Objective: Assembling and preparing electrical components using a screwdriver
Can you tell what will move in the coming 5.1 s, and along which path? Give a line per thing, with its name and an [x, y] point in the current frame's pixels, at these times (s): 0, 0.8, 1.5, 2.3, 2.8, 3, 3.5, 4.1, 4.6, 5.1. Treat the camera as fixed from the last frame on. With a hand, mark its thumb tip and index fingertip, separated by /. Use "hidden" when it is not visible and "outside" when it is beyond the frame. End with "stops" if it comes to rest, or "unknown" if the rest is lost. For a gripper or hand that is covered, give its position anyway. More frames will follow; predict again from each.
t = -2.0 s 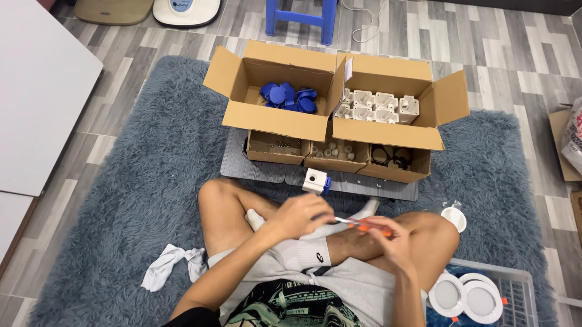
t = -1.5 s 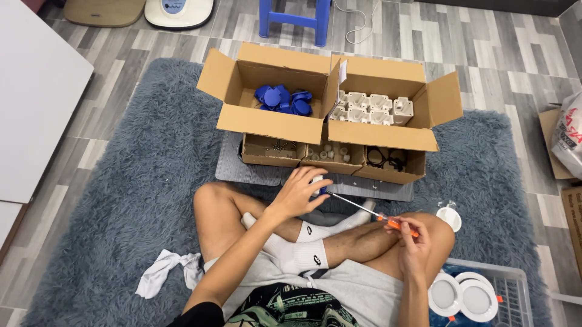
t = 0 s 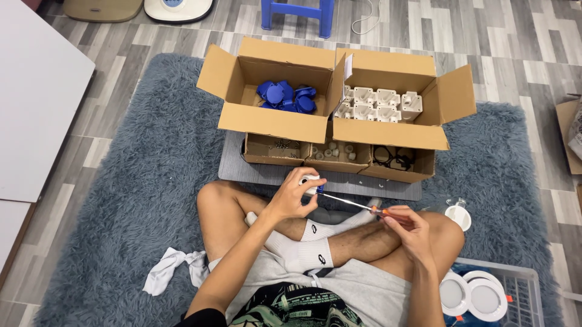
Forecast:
left hand: [318, 196]/[326, 182] [314, 195]/[324, 182] [317, 195]/[324, 181] [318, 194]/[325, 182] [318, 194]/[325, 181] [318, 194]/[325, 182] [318, 195]/[325, 182] [315, 191]/[318, 191] stops
right hand: [386, 218]/[387, 210] [388, 204]/[381, 206] [390, 204]/[383, 203] [391, 206]/[385, 203] [387, 213]/[387, 203] [390, 208]/[387, 203] [390, 208]/[389, 198] [385, 212]/[388, 203] [388, 209]/[385, 203] [388, 205]/[383, 203]

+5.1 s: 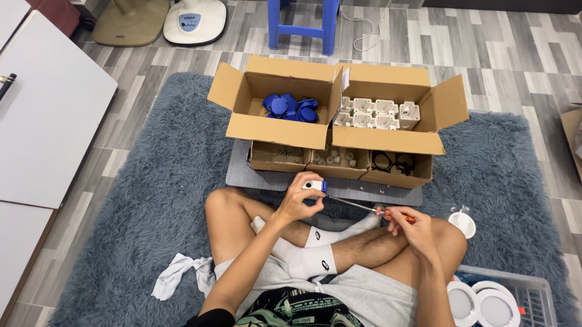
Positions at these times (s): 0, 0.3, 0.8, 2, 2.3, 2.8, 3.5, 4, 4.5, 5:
left hand: [320, 196]/[323, 196] [320, 195]/[323, 195] [322, 196]/[324, 196] [322, 199]/[325, 195] [325, 195]/[327, 186] [324, 192]/[329, 177] [325, 196]/[329, 180] [324, 200]/[329, 183] stops
right hand: [393, 211]/[387, 208] [391, 215]/[390, 208] [392, 216]/[392, 208] [398, 213]/[395, 208] [403, 208]/[400, 205] [400, 206]/[398, 203] [404, 200]/[399, 210] [394, 217]/[396, 206] [401, 213]/[403, 200] [397, 213]/[399, 199]

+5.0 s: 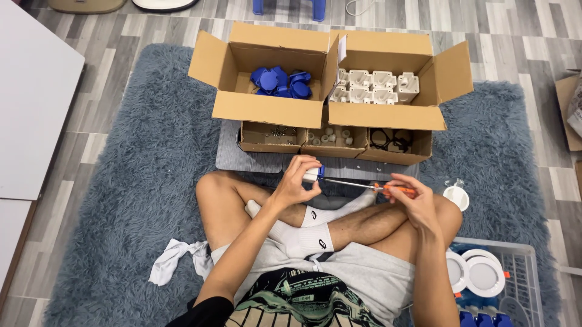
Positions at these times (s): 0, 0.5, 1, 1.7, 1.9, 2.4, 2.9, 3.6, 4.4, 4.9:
orange-handled screwdriver: [373, 187] [372, 185] [373, 185] [375, 185] [374, 186] [378, 188] [380, 183] [374, 174] [373, 183] [372, 184]
left hand: [316, 180]/[320, 164] [316, 179]/[319, 163] [317, 179]/[319, 164] [318, 179]/[319, 165] [318, 179]/[320, 165] [323, 177]/[323, 165] [310, 161]/[318, 160] [318, 177]/[316, 154] [321, 185]/[318, 174] [319, 176]/[318, 172]
right hand: [389, 188]/[392, 173] [392, 184]/[392, 176] [394, 183]/[392, 178] [390, 191]/[393, 178] [395, 182]/[390, 181] [400, 188]/[395, 185] [403, 186]/[397, 181] [401, 186]/[396, 175] [406, 182]/[401, 178] [402, 184]/[397, 180]

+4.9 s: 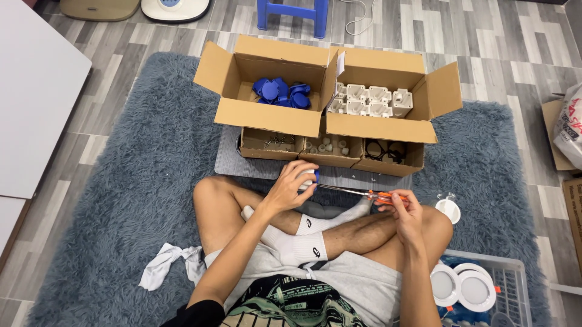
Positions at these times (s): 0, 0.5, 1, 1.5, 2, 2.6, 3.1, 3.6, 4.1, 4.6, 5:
right hand: [396, 195]/[392, 192] [392, 197]/[388, 193] [383, 200]/[379, 200] [382, 200]/[377, 193] [379, 205]/[382, 195] [381, 204]/[383, 195] [382, 202]/[382, 196] [384, 200]/[380, 194] [389, 196]/[379, 195] [383, 202]/[380, 197] [380, 208]/[384, 199]

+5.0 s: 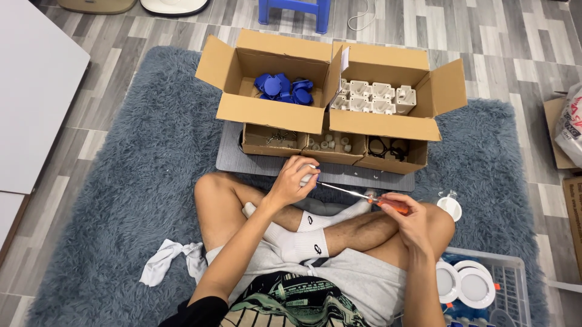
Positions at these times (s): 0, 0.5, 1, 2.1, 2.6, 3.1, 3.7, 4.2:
left hand: [318, 175]/[318, 174] [317, 175]/[317, 174] [316, 180]/[317, 174] [319, 181]/[321, 176] [306, 156]/[303, 156] [315, 179]/[313, 167] [316, 185]/[318, 162] [319, 188]/[319, 173]
right hand: [381, 205]/[385, 196] [383, 205]/[386, 194] [383, 203]/[385, 194] [393, 204]/[388, 199] [397, 202]/[394, 196] [396, 204]/[393, 196] [401, 202]/[397, 193] [401, 200]/[396, 195]

